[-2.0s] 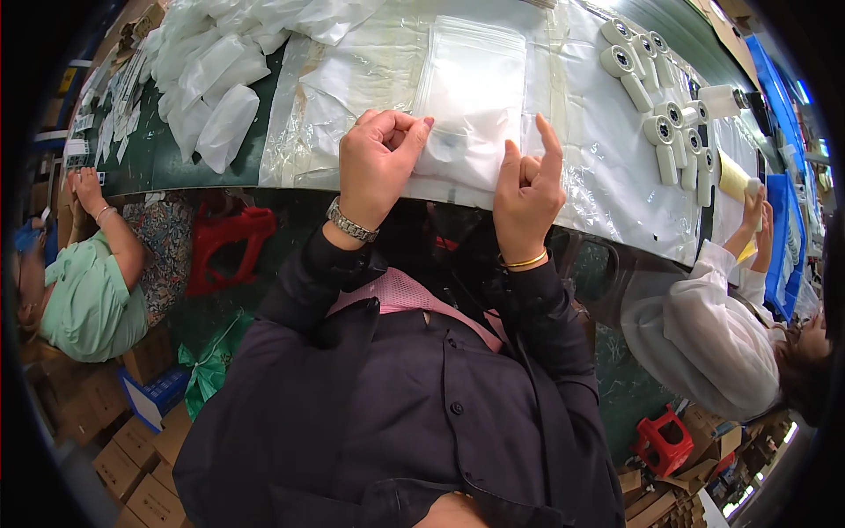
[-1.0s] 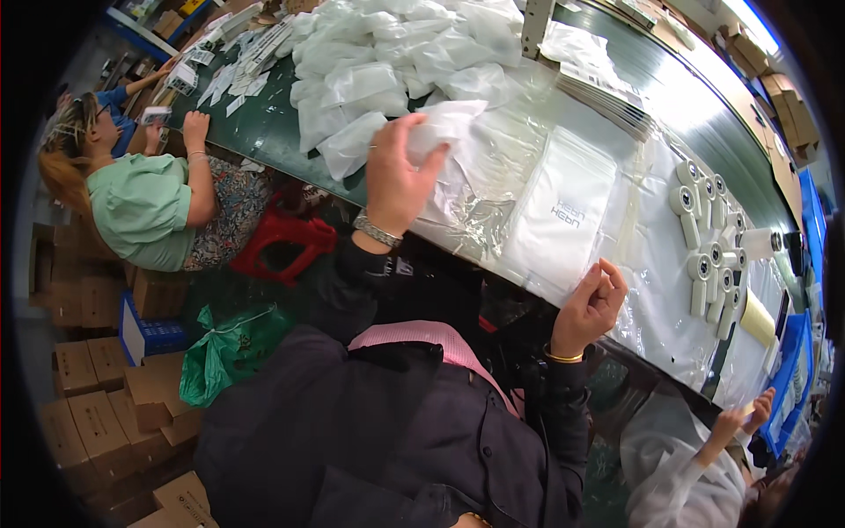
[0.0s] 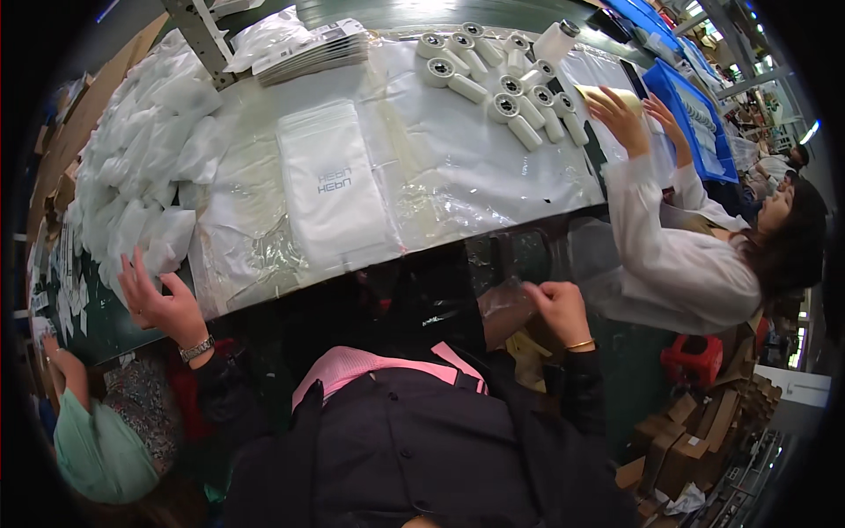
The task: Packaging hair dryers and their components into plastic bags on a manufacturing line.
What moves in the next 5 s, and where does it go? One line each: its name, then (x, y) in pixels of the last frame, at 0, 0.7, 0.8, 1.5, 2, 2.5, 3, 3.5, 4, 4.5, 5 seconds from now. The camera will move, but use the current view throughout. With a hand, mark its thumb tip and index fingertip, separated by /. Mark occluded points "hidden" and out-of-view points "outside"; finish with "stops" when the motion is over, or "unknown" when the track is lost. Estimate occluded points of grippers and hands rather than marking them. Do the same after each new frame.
white handheld fan: (516, 120) (516, 120) (516, 120) (516, 120) (516, 120) (469, 148) (451, 174) (433, 204) (376, 233) (374, 239) (364, 267)
left hand: (159, 262)/(142, 240) (247, 238)/(244, 242) (247, 239)/(245, 242) (254, 236)/(250, 239) (249, 236)/(245, 247) (256, 237)/(252, 247) (256, 238)/(252, 245) (286, 232)/(280, 229) (340, 248)/(329, 240) (333, 237)/(326, 234) (329, 225)/(322, 222)
right hand: (538, 281)/(541, 280) (555, 119)/(561, 111) (556, 118)/(561, 109) (562, 187)/(551, 174) (557, 234)/(563, 229) (440, 155)/(476, 139) (428, 200)/(450, 170) (425, 246)/(440, 202) (385, 273)/(384, 230) (386, 280)/(382, 240) (386, 298)/(369, 267)

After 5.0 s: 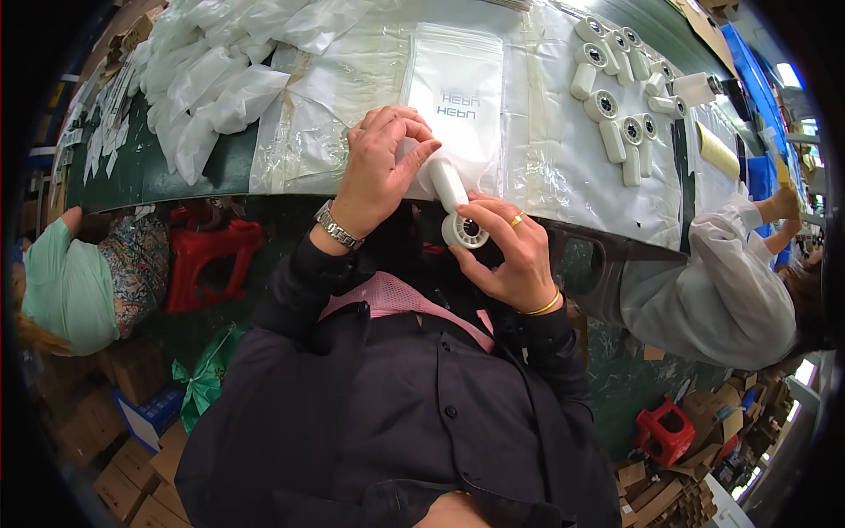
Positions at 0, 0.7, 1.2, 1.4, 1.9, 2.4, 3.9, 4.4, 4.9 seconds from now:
white handheld fan: (456, 205) (441, 161) (443, 108) (442, 109) (440, 97) (423, 91) (424, 105) stops
frosted plastic bag with logo: (453, 116) (451, 118) (435, 109) (437, 111) (440, 123) (429, 131) (435, 149) (436, 140) (432, 135)
left hand: (435, 147)/(427, 141) (418, 171)/(420, 140) (412, 182)/(418, 148) (426, 168)/(436, 122) (400, 169)/(406, 118) (386, 186)/(382, 148) (367, 179)/(371, 194) (393, 187)/(392, 207) (399, 191)/(397, 212)
right hand: (461, 245)/(463, 207) (448, 201)/(466, 169) (467, 160)/(486, 144) (469, 168)/(481, 162) (488, 218)/(496, 219) (489, 207)/(495, 212) (567, 261)/(567, 259) (408, 215)/(413, 206) (404, 213)/(412, 204)

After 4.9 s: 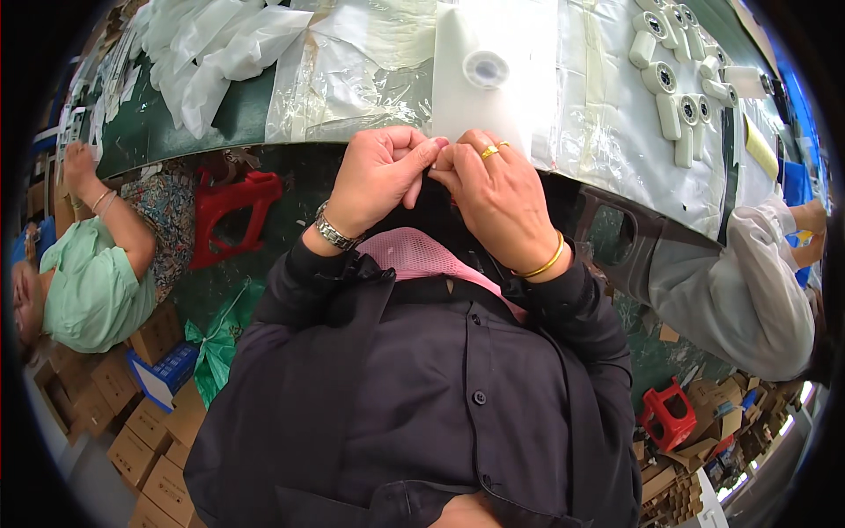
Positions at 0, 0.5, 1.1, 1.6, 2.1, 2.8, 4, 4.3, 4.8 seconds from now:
white handheld fan: (474, 54) (463, 58) (462, 55) (461, 57) (460, 63) (462, 71) (319, 12) (303, 15) (303, 15)
frosted plastic bag with logo: (481, 83) (470, 101) (464, 98) (466, 98) (471, 79) (467, 76) (318, 12) (303, 15) (303, 15)
left hand: (439, 143)/(436, 165) (411, 137)/(411, 158) (379, 134)/(378, 95) (410, 142)/(439, 121) (439, 90)/(429, 95) (430, 74)/(410, 83) (330, 38)/(305, 12) (298, 46)/(276, 15) (285, 41)/(269, 7)
right hand: (444, 167)/(455, 157) (635, 207)/(627, 207) (614, 212)/(631, 204) (507, 162)/(495, 134) (508, 108)/(514, 107) (505, 92)/(517, 102) (524, 93)/(538, 80) (525, 96)/(537, 84) (542, 99)/(554, 91)

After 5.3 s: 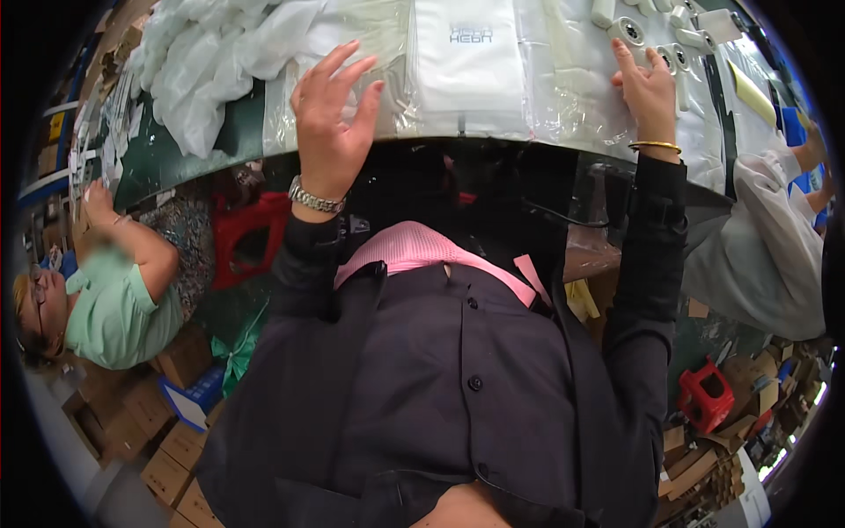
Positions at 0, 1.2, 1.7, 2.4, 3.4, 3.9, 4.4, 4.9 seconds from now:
white handheld fan: (632, 45) (609, 105) (612, 130) (579, 134) (504, 111) (482, 140) (475, 110) (464, 102)
left hand: (379, 86)/(376, 62) (396, 99)/(399, 85) (381, 86)/(381, 75) (385, 87)/(385, 76) (465, 100)/(452, 97) (459, 88)/(448, 89) (456, 96)/(431, 60) (459, 116)/(452, 76)
right hand: (610, 44)/(644, 51) (596, 136)/(627, 106) (606, 162)/(636, 129) (571, 172)/(598, 133) (505, 155)/(517, 108) (501, 182)/(489, 137) (488, 153)/(491, 107) (478, 144)/(487, 108)

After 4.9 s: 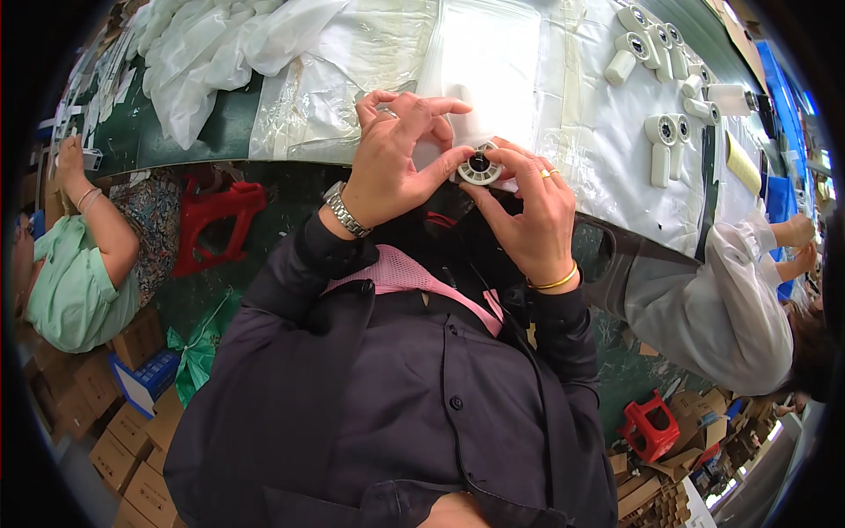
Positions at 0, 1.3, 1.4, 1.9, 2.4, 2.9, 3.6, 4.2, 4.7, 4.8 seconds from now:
white handheld fan: (473, 143) (484, 94) (481, 59) (475, 54) (474, 65) (474, 67) (473, 69) (473, 68) (469, 73) (463, 72)
frosted plastic bag with logo: (479, 92) (485, 102) (484, 93) (481, 96) (481, 107) (480, 102) (478, 106) (479, 104) (476, 116) (469, 115)
left hand: (461, 152)/(465, 110) (471, 115)/(502, 65) (460, 99)/(487, 49) (431, 151)/(426, 108) (432, 160)/(429, 153) (433, 150)/(432, 174) (434, 155)/(433, 176) (437, 156)/(434, 177) (425, 162)/(424, 181) (417, 160)/(418, 179)
right hand: (473, 183)/(492, 152) (510, 151)/(521, 137) (512, 151)/(521, 140) (533, 178)/(537, 168) (524, 190)/(531, 182) (445, 174)/(453, 163) (474, 198)/(489, 188) (442, 180)/(450, 169) (633, 235)/(624, 233) (633, 232)/(634, 228)

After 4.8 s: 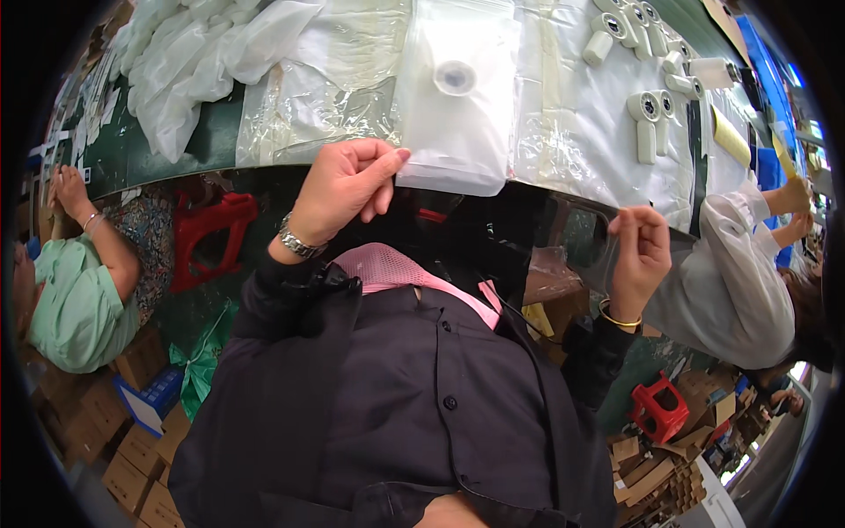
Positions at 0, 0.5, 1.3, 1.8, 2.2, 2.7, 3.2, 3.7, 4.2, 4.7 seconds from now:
white handheld fan: (444, 63) (445, 64) (446, 61) (454, 73) (461, 83) (452, 91) (451, 85) (460, 89) stops
frosted plastic bag with logo: (453, 106) (456, 107) (458, 101) (457, 88) (461, 88) (446, 93) (445, 89) (454, 100) stops
left hand: (403, 154)/(406, 172) (385, 157)/(401, 128) (403, 147)/(421, 144) (413, 86)/(404, 87) (415, 71)/(406, 88) (392, 70)/(384, 93) (390, 74)/(381, 95) (335, 94)/(334, 98) (322, 111)/(322, 109) (320, 113)/(319, 110)
right hand: (626, 212)/(627, 208) (550, 191)/(553, 180) (506, 170)/(494, 156) (494, 104)/(498, 112) (491, 94)/(499, 119) (474, 97)/(482, 117) (470, 99)/(482, 116) (566, 145)/(577, 149) (583, 150)/(596, 155) (581, 147)/(593, 154)

